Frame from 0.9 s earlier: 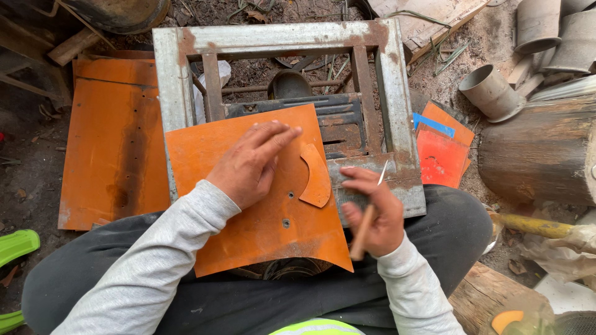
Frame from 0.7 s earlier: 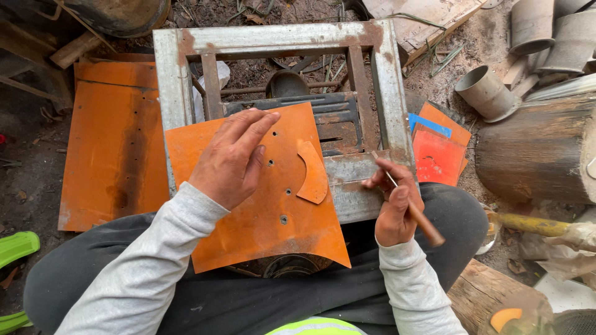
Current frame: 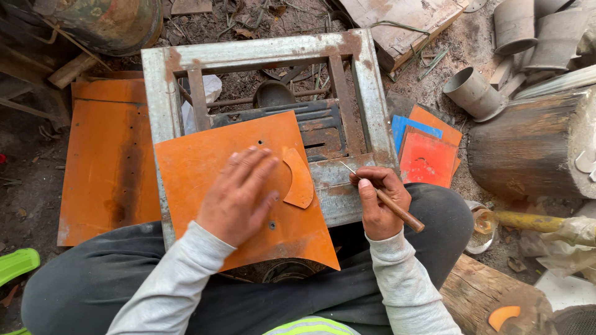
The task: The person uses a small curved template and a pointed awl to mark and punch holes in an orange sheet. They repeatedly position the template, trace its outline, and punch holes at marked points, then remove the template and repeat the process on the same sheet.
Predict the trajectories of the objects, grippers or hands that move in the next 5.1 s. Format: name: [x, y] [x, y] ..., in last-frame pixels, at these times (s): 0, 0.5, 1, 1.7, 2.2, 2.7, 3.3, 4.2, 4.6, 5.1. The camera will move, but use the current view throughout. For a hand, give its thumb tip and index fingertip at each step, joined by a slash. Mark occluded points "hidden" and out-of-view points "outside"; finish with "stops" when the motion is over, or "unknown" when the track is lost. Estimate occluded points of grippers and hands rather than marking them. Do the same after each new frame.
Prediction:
small curved orange template: [300, 178] [303, 180] [302, 179] [303, 186] [303, 189] [305, 191] [307, 186] [294, 163] stops
wooden-handled awl: [389, 202] [373, 193] [342, 163] [342, 167] [351, 237] [349, 266] [325, 254] [303, 109] [293, 112] [365, 101]
left hand: [273, 194]/[272, 157] [294, 206]/[296, 167] [297, 203]/[296, 168] [301, 208]/[298, 171] [302, 208]/[297, 172] [295, 195]/[297, 184] [294, 196]/[297, 189] [318, 201]/[308, 179] [318, 201]/[308, 176] [307, 198]/[306, 175]
right hand: [363, 180]/[360, 174] [347, 173]/[342, 169] [317, 153]/[311, 151] [317, 155]/[312, 155] [331, 209]/[326, 206] [326, 239]/[319, 233] [305, 231]/[302, 223] [288, 138]/[294, 138] [285, 139]/[291, 137] [329, 134]/[331, 136]

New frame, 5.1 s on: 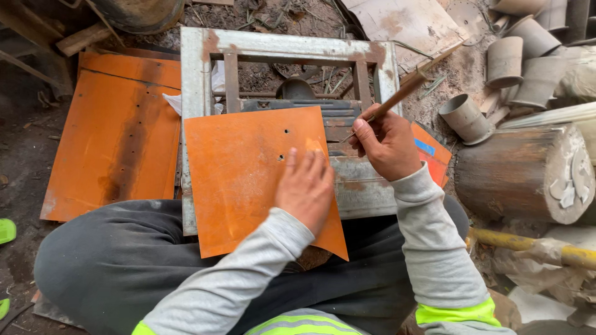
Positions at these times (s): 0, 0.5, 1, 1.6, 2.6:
small curved orange template: [316, 149] [315, 164] [311, 162] [319, 168] [237, 304]
wooden-handled awl: [391, 100] [340, 154] [333, 142] [389, 186] [364, 268]
left hand: [323, 187]/[324, 165] [317, 197]/[309, 145] [319, 195]/[306, 142] [325, 193]/[315, 154] [216, 263]/[233, 264]
right hand: [354, 127]/[354, 129] [318, 173]/[317, 173] [315, 163]/[317, 160] [356, 168]/[349, 161] [345, 240]/[337, 237]

